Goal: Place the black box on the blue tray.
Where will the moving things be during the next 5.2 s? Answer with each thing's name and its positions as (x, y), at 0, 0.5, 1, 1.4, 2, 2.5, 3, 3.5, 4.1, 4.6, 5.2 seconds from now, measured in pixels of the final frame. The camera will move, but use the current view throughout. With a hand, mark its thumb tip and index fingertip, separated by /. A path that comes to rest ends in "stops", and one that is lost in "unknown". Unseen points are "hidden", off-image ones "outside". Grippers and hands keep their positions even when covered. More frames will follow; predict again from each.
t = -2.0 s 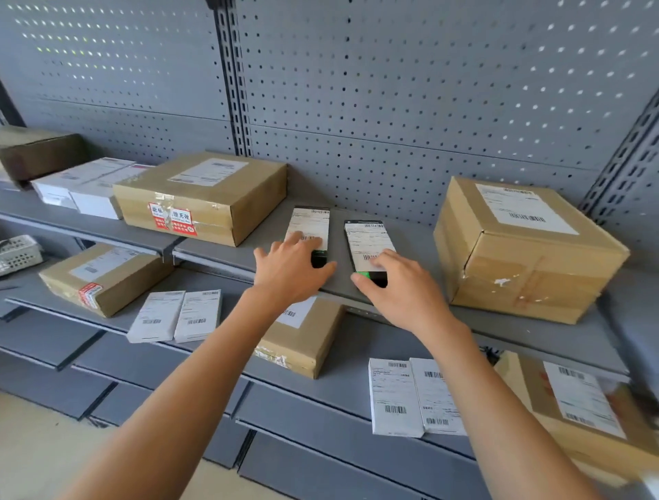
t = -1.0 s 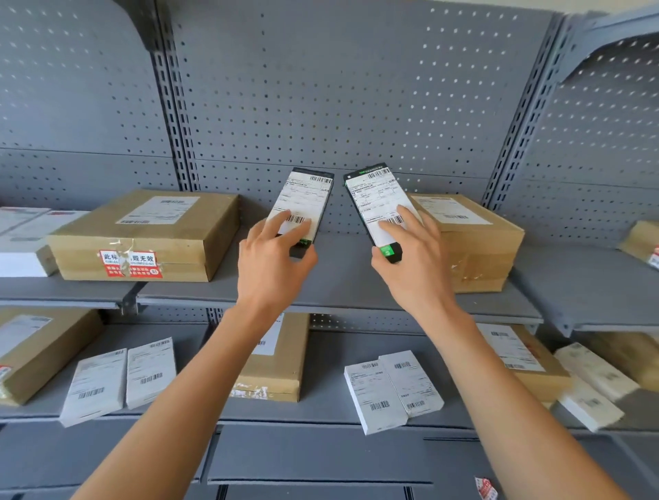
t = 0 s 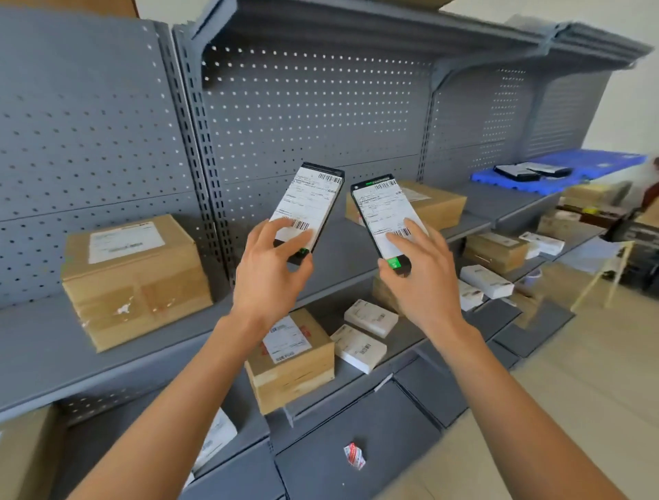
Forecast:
black box with white label: (307, 208) (486, 225) (559, 234) (574, 227) (611, 196) (580, 176) (543, 156) (527, 162) stops
black box with white label: (389, 220) (567, 250) outside outside outside (633, 185) (581, 162) (564, 163) (557, 162) stops
left hand: (304, 255)/(307, 235) (478, 267)/(480, 247) (548, 272)/(552, 255) (568, 257)/(568, 240) (609, 219)/(610, 209) (582, 189)/(581, 181) (547, 166)/(546, 160) (534, 170)/(531, 164) (535, 170)/(529, 163) (539, 176)/(529, 170) (524, 187)/(510, 180)
right hand: (382, 264)/(391, 240) (554, 285)/(566, 263) (634, 295)/(652, 276) (641, 276)/(653, 261) outside (628, 198)/(631, 189) (575, 172)/(579, 166) (557, 170)/(560, 167) (559, 168)/(556, 161) (562, 174)/(556, 168) (535, 185)/(523, 180)

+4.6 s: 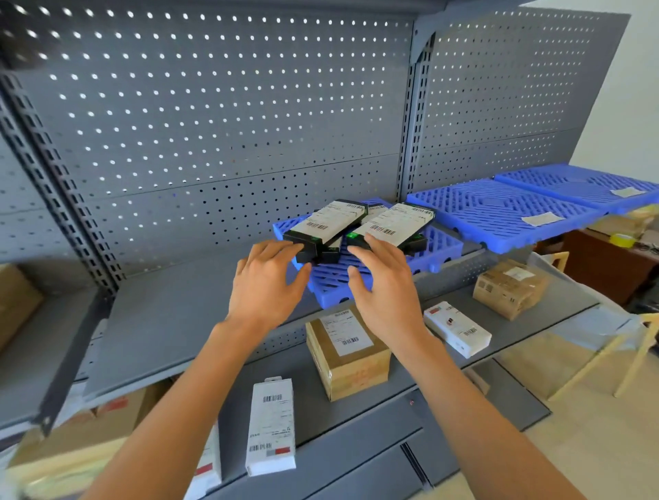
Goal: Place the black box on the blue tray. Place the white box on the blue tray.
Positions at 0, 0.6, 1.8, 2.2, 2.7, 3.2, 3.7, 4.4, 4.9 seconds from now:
left hand: (305, 268)/(297, 247) (147, 332)/(138, 300) unknown
right hand: (354, 268)/(353, 249) (192, 323)/(189, 299) unknown

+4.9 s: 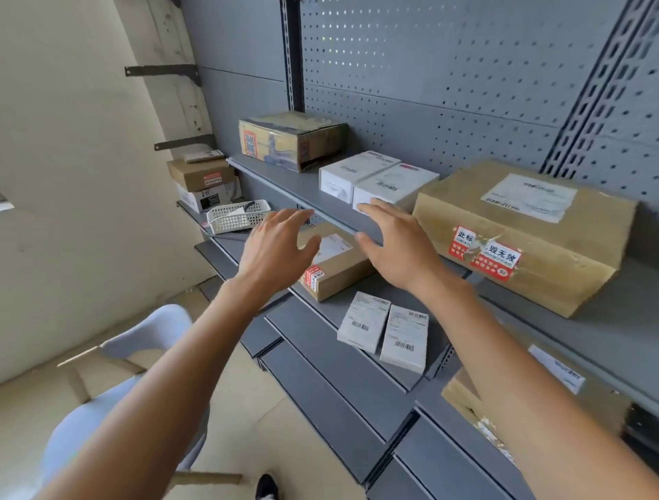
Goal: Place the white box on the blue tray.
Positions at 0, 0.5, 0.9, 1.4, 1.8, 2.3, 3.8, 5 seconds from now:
large white box with hang tab: (357, 173) (357, 173) (357, 173) (328, 174) (335, 176) (317, 167) hidden hidden
large white box with red stripe: (394, 189) (394, 189) (394, 189) (372, 192) (375, 193) (367, 175) hidden hidden
left hand: (319, 233)/(309, 206) (329, 189)/(334, 167) (340, 191)/(349, 174) (319, 194)/(320, 183) (330, 197)/(332, 170) (314, 187)/(314, 162) unknown
right hand: (360, 231)/(360, 201) (358, 203)/(363, 192) (363, 206)/(372, 189) (341, 212)/(364, 204) (343, 211)/(370, 192) (340, 201)/(358, 182) unknown

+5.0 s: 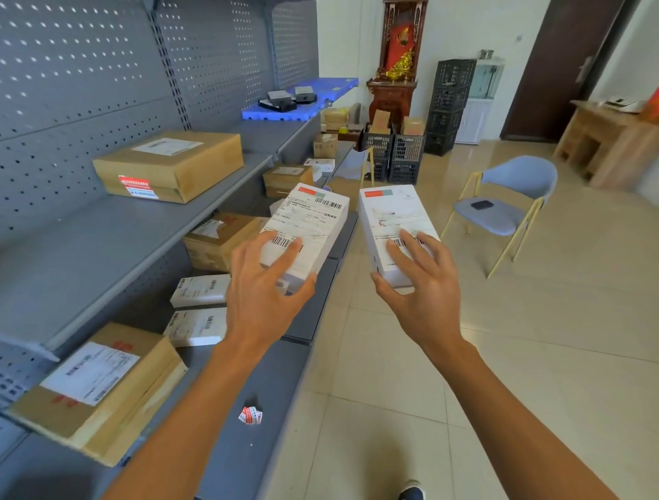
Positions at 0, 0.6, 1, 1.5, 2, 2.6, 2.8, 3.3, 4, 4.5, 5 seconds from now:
large white box with hang tab: (303, 232) (366, 159) (376, 153) (374, 121) (373, 115) (373, 97) (368, 90) (349, 75) (312, 74) (309, 84) (316, 80)
large white box with red stripe: (398, 231) (430, 162) (430, 159) (421, 131) (413, 121) (409, 101) (401, 99) (374, 82) (334, 73) (328, 81) (332, 79)
left hand: (312, 278)/(299, 241) (372, 190)/(363, 163) (380, 177)/(373, 155) (376, 138)/(369, 125) (375, 131)/(369, 118) (377, 109)/(371, 97) (374, 99)/(366, 91) (355, 84)/(347, 76) (324, 77)/(314, 72) (322, 84)/(311, 79) (333, 82)/(325, 80)
right hand: (377, 275)/(392, 246) (418, 188)/(428, 168) (420, 179)/(429, 162) (409, 147)/(417, 136) (402, 134)/(409, 124) (403, 110)/(408, 101) (396, 107)/(401, 98) (371, 90)/(375, 82) (339, 79)/(337, 74) (334, 84)/(331, 80) (342, 82)/(336, 80)

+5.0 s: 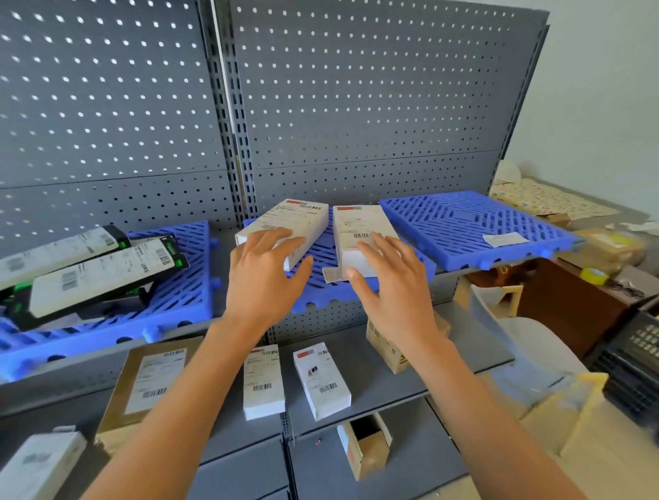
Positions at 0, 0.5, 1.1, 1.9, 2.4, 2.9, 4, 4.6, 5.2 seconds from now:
large white box with hang tab: (285, 229) (280, 245) stops
large white box with red stripe: (366, 237) (368, 257) stops
small white box with shipping label: (263, 381) (263, 381) (263, 381) (263, 381) (263, 381) (259, 392) (263, 432) (231, 491) (241, 346)
small white box with product picture: (321, 379) (321, 379) (321, 379) (321, 379) (321, 379) (318, 386) (349, 424) (390, 461) (411, 315)
left hand: (307, 259)/(300, 240) (308, 306)/(307, 289) (296, 380)/(296, 365) (285, 395)/(274, 375) (281, 413)/(267, 395) (275, 430)/(260, 396) (273, 495)/(266, 443) outside (266, 415)/(234, 344)
right hand: (353, 269)/(361, 246) (365, 307)/(366, 280) (346, 373)/(338, 358) (319, 407)/(323, 379) (310, 422)/(321, 393) (310, 428)/(317, 391) (341, 488)/(347, 444) outside (421, 410)/(422, 340)

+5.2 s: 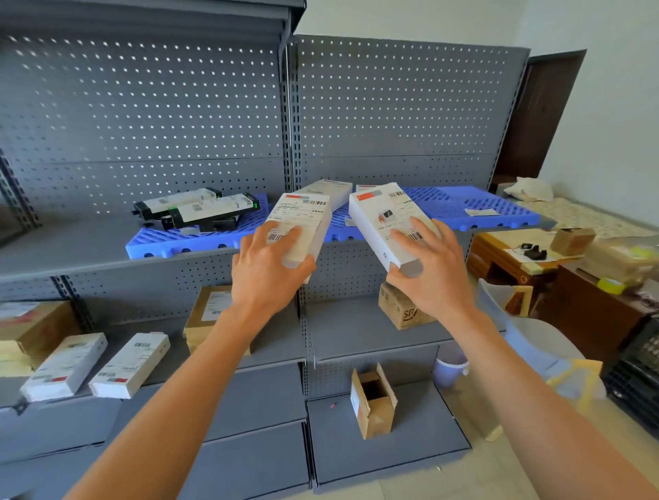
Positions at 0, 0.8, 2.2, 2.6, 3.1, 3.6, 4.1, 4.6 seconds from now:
small white box with shipping label: (298, 228) (333, 179) (321, 187) (321, 187) hidden hidden hidden hidden
small white box with product picture: (391, 226) (379, 182) (376, 188) (376, 188) hidden hidden hidden hidden
left hand: (309, 254)/(295, 226) (342, 188)/(323, 175) (272, 300)/(260, 283) (144, 387)/(130, 365) (66, 426)/(53, 410) (76, 393)/(66, 383) (65, 385)/(58, 370) (76, 372)/(73, 355)
right hand: (390, 268)/(394, 232) (386, 200)/(381, 180) (315, 285)/(311, 268) (210, 366)/(205, 352) (121, 402)/(119, 381) (129, 379)/(126, 365) (120, 383)/(121, 369) (87, 380)/(123, 354)

